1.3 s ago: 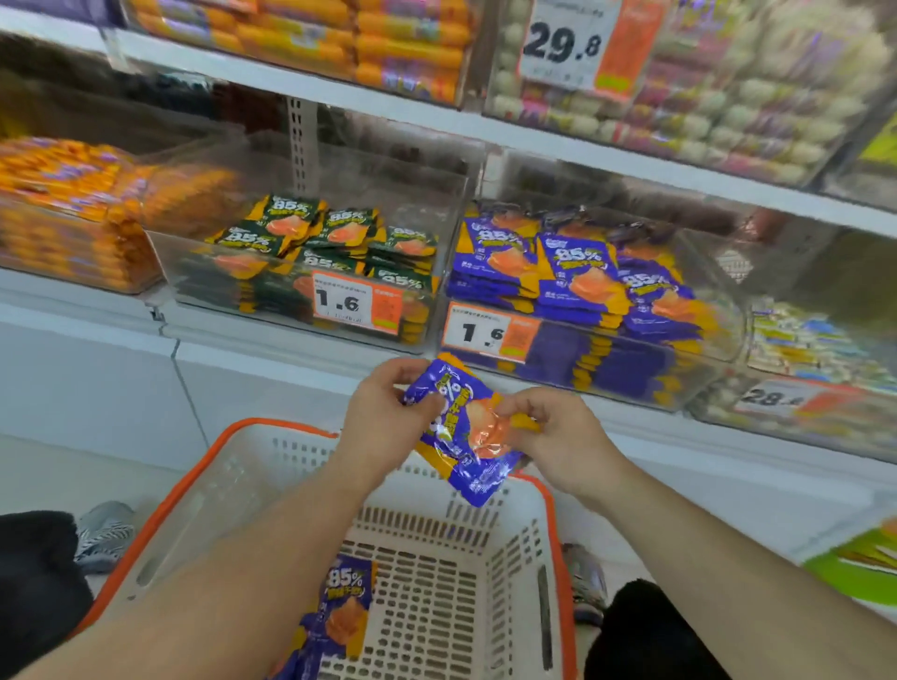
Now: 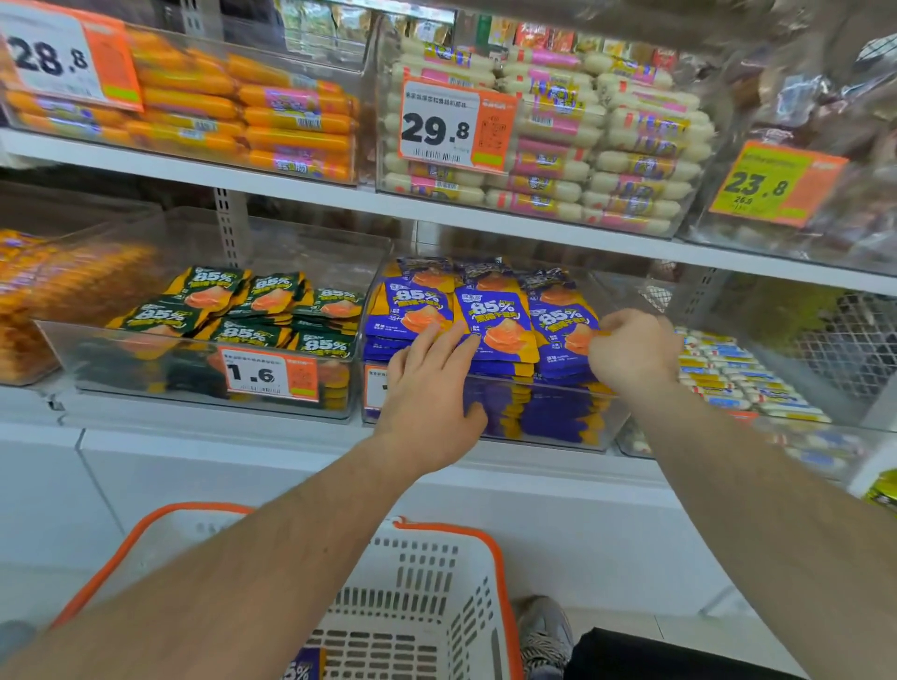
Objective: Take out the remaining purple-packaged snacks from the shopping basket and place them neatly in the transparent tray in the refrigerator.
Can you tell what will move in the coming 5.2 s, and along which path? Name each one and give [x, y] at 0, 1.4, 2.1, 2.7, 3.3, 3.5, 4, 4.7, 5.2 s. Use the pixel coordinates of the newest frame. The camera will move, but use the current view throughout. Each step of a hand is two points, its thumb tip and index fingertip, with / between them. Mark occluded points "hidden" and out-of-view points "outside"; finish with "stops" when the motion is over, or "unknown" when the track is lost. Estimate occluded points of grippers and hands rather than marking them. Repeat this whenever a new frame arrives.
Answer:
purple snack packet: [304, 666] outside outside [298, 554] [355, 386] [393, 337] [421, 266] [417, 264] hidden
left hand: [480, 397]/[477, 330] [234, 615]/[246, 598] [233, 631]/[247, 616] [292, 550]/[297, 528] [334, 392]/[340, 381] [369, 334]/[375, 331] [362, 289]/[364, 277] [362, 287]/[360, 273] [353, 296]/[365, 294]
right hand: [594, 329]/[598, 323] outside/[314, 651] outside/[323, 644] [328, 542]/[325, 523] [413, 419]/[424, 399] [449, 377]/[439, 347] [475, 268]/[471, 267] [422, 281]/[444, 282] [394, 263]/[402, 251]

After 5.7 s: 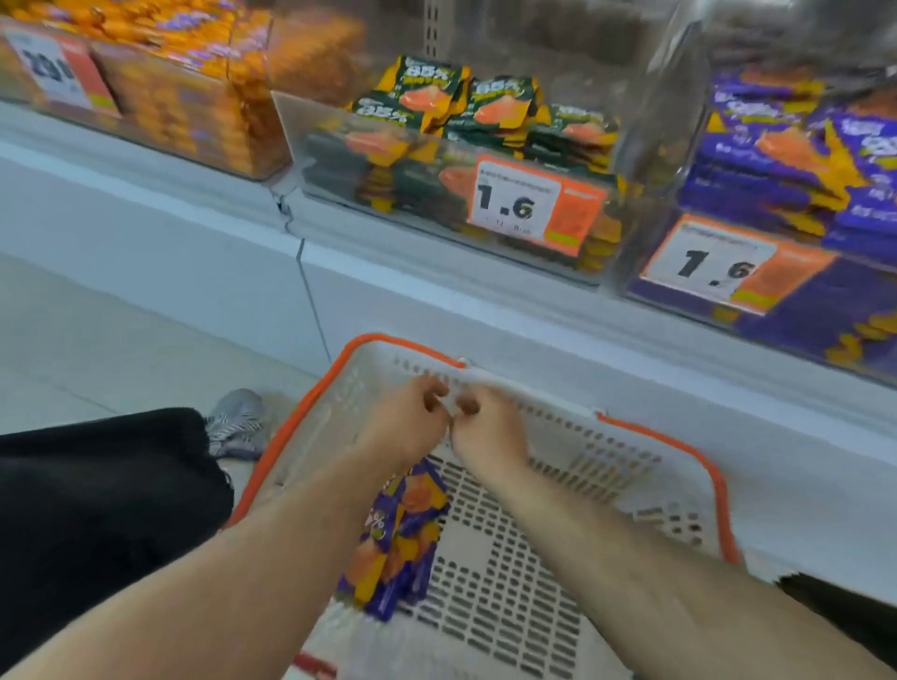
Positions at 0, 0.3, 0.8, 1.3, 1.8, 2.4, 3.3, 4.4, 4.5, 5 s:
purple snack packet: hidden [405, 562] [397, 563] [506, 469] [702, 318] outside [877, 74] hidden hidden hidden
purple snack packet: hidden hidden hidden hidden hidden hidden hidden [367, 548] [367, 548] [391, 533]
left hand: [438, 403]/[448, 388] [391, 450]/[399, 449] [395, 457]/[405, 451] [478, 427]/[442, 416] [642, 226]/[636, 218] [774, 117]/[740, 68] [768, 118]/[735, 64] [411, 467]/[409, 459] [403, 463]/[403, 456] [401, 460]/[404, 449]
right hand: [463, 412]/[456, 410] [424, 535]/[423, 541] [407, 539]/[409, 542] [536, 467]/[530, 450] [773, 360]/[753, 319] outside outside/[869, 118] [416, 530]/[416, 532] [395, 541]/[394, 549] [413, 526]/[398, 536]

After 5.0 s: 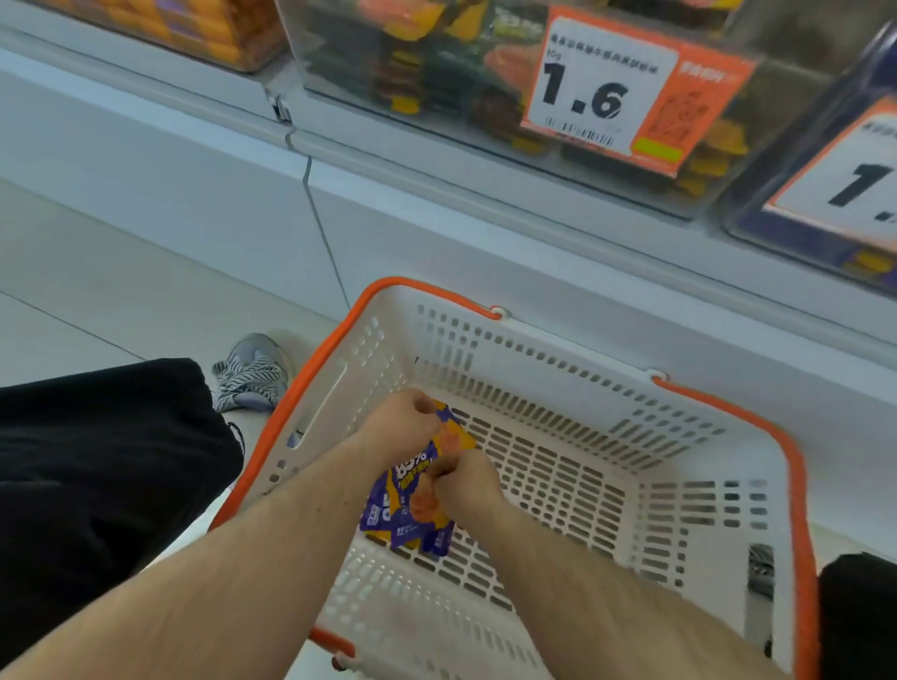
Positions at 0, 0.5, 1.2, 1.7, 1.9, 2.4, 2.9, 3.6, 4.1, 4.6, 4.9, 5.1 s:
purple snack packet: [418, 491] [542, 390] outside outside outside outside hidden hidden hidden hidden hidden hidden
purple snack packet: hidden [443, 461] [443, 461] [443, 461] [443, 461] [443, 461] [443, 461] [443, 461] [428, 424] [450, 441] [517, 400] [607, 357]
left hand: [430, 416]/[433, 403] [482, 326]/[481, 308] outside outside outside outside outside [444, 359]/[462, 342] [400, 381]/[415, 373] [413, 386]/[423, 375] [478, 357]/[443, 333] [567, 375]/[576, 333]
right hand: [441, 483]/[426, 492] [564, 376]/[561, 371] outside outside outside outside outside [505, 424]/[500, 436] [411, 454]/[459, 410] [463, 436]/[464, 442] [526, 396]/[530, 392] [618, 359]/[641, 353]

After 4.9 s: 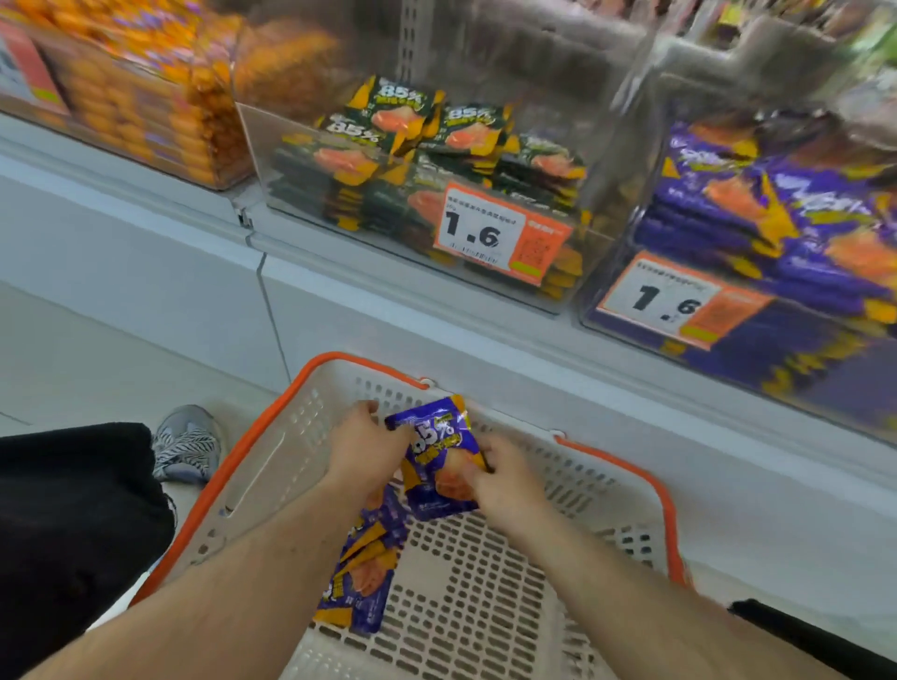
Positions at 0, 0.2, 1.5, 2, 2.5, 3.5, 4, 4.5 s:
purple snack packet: [440, 457] [500, 414] [734, 159] [735, 168] stops
purple snack packet: hidden hidden hidden hidden [369, 491] [378, 502] [423, 411] [612, 362]
left hand: [408, 421]/[378, 401] [478, 432]/[484, 398] [653, 221]/[678, 172] [496, 348]/[516, 344] [368, 440]/[371, 435] [374, 458]/[369, 458] [473, 430]/[462, 431] [607, 348]/[622, 311]
right hand: [450, 455]/[453, 451] [516, 418]/[531, 412] [799, 172]/[764, 161] [567, 301]/[541, 288] [413, 516]/[409, 527] [441, 565]/[432, 539] [455, 469]/[448, 454] [663, 393]/[679, 346]

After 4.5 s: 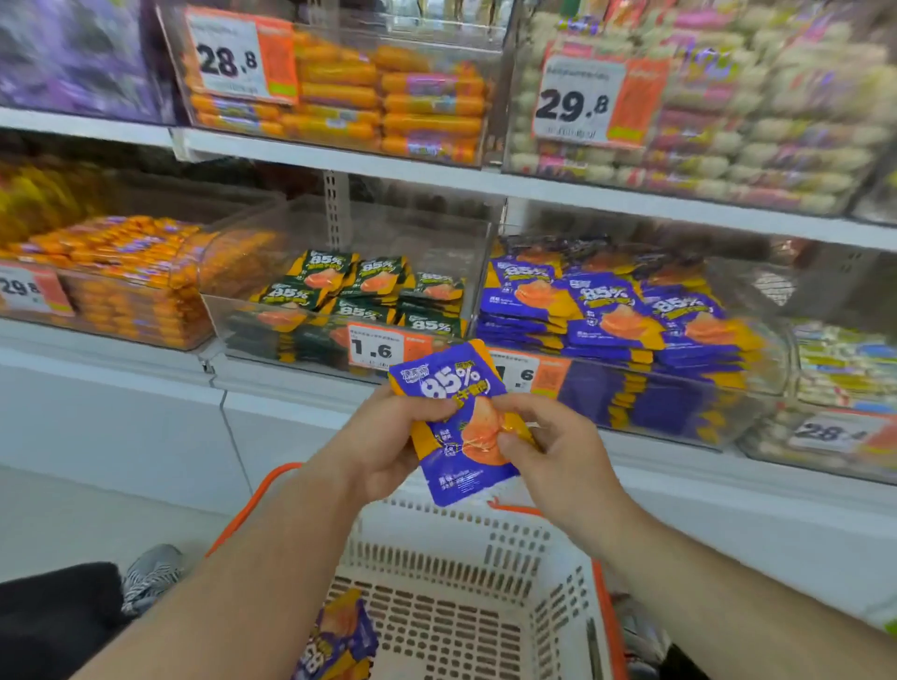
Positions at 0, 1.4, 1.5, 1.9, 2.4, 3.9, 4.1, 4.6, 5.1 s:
purple snack packet: [458, 421] [612, 292] stops
purple snack packet: [314, 631] [314, 631] [314, 631] [314, 631] [318, 639] [464, 484] [505, 438] [722, 313] [687, 312]
left hand: [455, 412]/[466, 387] [498, 333]/[491, 280] [484, 345]/[485, 310] [361, 515]/[369, 498] [320, 548]/[327, 540] [425, 477]/[445, 477] [462, 417]/[484, 420] [559, 310]/[509, 254] [559, 337]/[503, 274]
right hand: [500, 437]/[487, 402] [609, 286]/[601, 278] [552, 310]/[545, 310] [394, 517]/[391, 524] [344, 653]/[343, 584] [497, 503]/[490, 467] [538, 459]/[532, 424] [767, 321]/[775, 292] [727, 307]/[727, 299]

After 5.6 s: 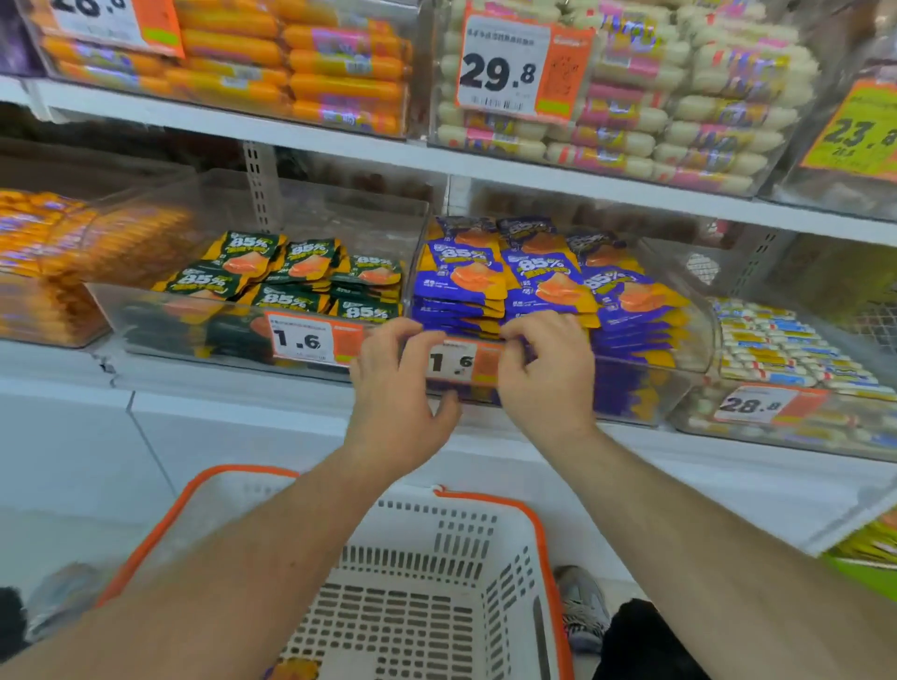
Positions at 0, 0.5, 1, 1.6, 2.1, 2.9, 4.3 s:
purple snack packet: [292, 670] [292, 670] outside outside [338, 520] [469, 286] [530, 235]
left hand: [453, 388]/[437, 331] [292, 555]/[303, 541] [264, 596]/[274, 582] [270, 587]/[282, 575] [305, 511]/[288, 511] [400, 265]/[374, 241] [480, 241]/[468, 216]
right hand: [517, 337]/[503, 334] [328, 615]/[317, 625] outside/[276, 649] outside [373, 520]/[360, 510] [500, 315]/[502, 270] [558, 243]/[572, 252]

